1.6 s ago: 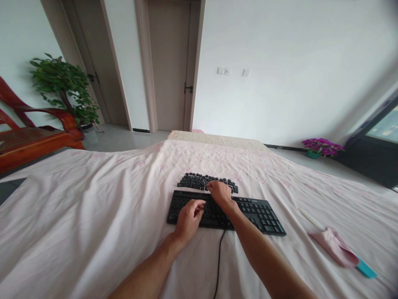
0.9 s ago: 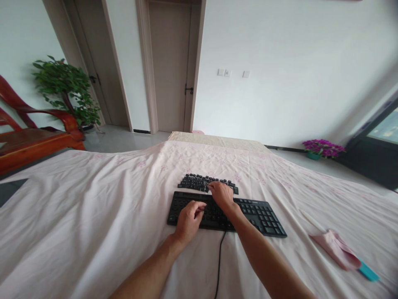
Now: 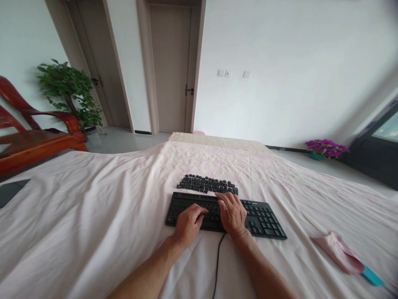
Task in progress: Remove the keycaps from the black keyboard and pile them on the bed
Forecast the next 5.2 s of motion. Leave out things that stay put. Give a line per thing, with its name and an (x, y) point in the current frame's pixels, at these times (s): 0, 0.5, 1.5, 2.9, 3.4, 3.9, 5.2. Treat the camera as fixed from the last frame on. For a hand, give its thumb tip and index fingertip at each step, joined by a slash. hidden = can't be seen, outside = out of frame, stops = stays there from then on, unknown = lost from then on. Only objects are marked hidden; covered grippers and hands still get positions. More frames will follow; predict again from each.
right hand: (221, 200)/(216, 194) (216, 206)/(212, 201) (214, 206)/(207, 200) (215, 204)/(209, 200) (216, 204)/(210, 200) (216, 204)/(209, 201) (219, 202)/(213, 199)

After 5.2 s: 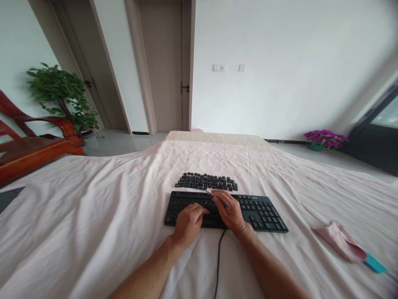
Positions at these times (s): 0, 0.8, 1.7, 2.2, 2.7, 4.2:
small metal prying tool: (220, 201) (229, 202) (228, 200) (228, 200) (228, 199) (226, 204)
left hand: (201, 215)/(209, 215) (214, 218)/(209, 215) stops
right hand: (217, 199)/(211, 196) (235, 196)/(226, 198) (234, 194)/(225, 199) (232, 194)/(224, 199) (232, 194)/(224, 198) (228, 197)/(221, 200)

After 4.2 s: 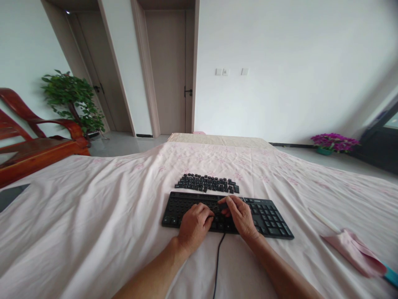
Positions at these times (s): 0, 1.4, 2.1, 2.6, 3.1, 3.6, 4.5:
small metal prying tool: (225, 205) (230, 219) (223, 218) (224, 215) (226, 213) (228, 210) (231, 220)
left hand: (211, 219)/(214, 217) (212, 219)/(215, 218) (203, 212)/(212, 209) (208, 216)/(211, 216) (210, 220)/(212, 220) (215, 216)/(215, 224) (212, 217)/(213, 204)
right hand: (228, 198)/(220, 201) (235, 202)/(228, 216) (223, 209)/(215, 216) (205, 222)/(204, 225) (214, 209)/(212, 222) (220, 211)/(216, 223) (221, 213)/(212, 209)

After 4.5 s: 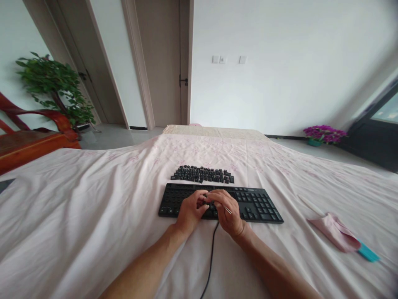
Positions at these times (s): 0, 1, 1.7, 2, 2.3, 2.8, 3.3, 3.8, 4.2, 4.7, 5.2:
small metal prying tool: (226, 208) (215, 183) (208, 180) (208, 179) (209, 179) (218, 182) (213, 200) (220, 197) (226, 195) (229, 197) (232, 198)
black keycap: (205, 202) (208, 185) (204, 181) stops
left hand: (207, 206)/(209, 194) (201, 202)/(205, 192) (201, 202)/(208, 201) (201, 203)/(208, 201) (201, 203)/(208, 202) (201, 203)/(207, 201) (205, 207)/(210, 202) (209, 208)/(210, 207) (214, 206)/(212, 209) stops
right hand: (216, 202)/(208, 198) (211, 184)/(212, 185) (207, 180)/(209, 183) (207, 180)/(209, 182) (207, 179)/(209, 182) (217, 174)/(211, 179) (213, 200)/(211, 202) (208, 202)/(206, 205) (216, 198)/(214, 209) (219, 200)/(215, 210) (221, 200)/(216, 211)

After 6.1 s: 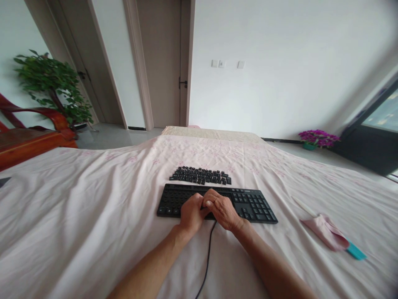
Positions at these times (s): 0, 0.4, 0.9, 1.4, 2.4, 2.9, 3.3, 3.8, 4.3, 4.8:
small metal prying tool: hidden hidden (228, 199) (238, 198) (207, 199) (213, 179) (211, 179) (211, 179) (224, 196) (212, 202)
black keycap: hidden hidden hidden (212, 203) (204, 198) (209, 181) stops
left hand: (211, 205)/(206, 208) (212, 204)/(209, 211) (212, 204)/(211, 210) (211, 208)/(210, 207) (204, 203)/(203, 187) (202, 206)/(209, 200) (202, 206)/(210, 202) (202, 205)/(209, 202) (202, 204)/(209, 201) (204, 207)/(210, 203)
right hand: (208, 201)/(206, 209) (211, 201)/(210, 210) (216, 201)/(213, 210) (225, 197)/(216, 202) (209, 200)/(208, 199) (212, 180)/(213, 181) (211, 181)/(211, 182) (211, 180)/(212, 183) (221, 179)/(214, 187) (212, 198)/(211, 204)

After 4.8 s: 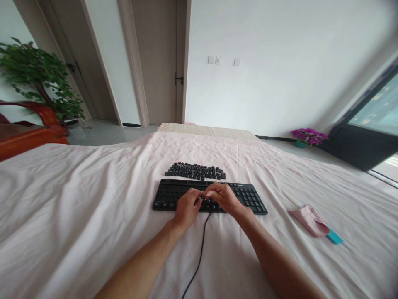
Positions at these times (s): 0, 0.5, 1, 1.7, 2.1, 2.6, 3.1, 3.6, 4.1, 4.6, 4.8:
small metal prying tool: (206, 195) (204, 196) hidden hidden hidden (232, 191) (237, 191) (222, 195) (207, 194) (213, 174) (212, 175)
black keycap: hidden hidden hidden hidden hidden hidden (209, 195) (205, 191) (203, 191) (209, 177) (207, 179)
left hand: (199, 200)/(205, 196) (201, 201)/(205, 200) (203, 202)/(206, 203) (207, 202)/(207, 204) (209, 199)/(208, 204) (210, 201)/(210, 202) (206, 200)/(208, 192) (200, 194)/(198, 181) (200, 193)/(195, 180) (199, 197)/(203, 186) (199, 198)/(206, 190)
right hand: (206, 191)/(206, 197) (202, 191)/(203, 198) (201, 194)/(203, 204) (207, 190)/(207, 202) (211, 192)/(211, 205) (216, 189)/(215, 204) (224, 186)/(214, 196) (214, 189)/(207, 185) (206, 193)/(203, 193) (211, 176)/(212, 177) (211, 176)/(210, 177)

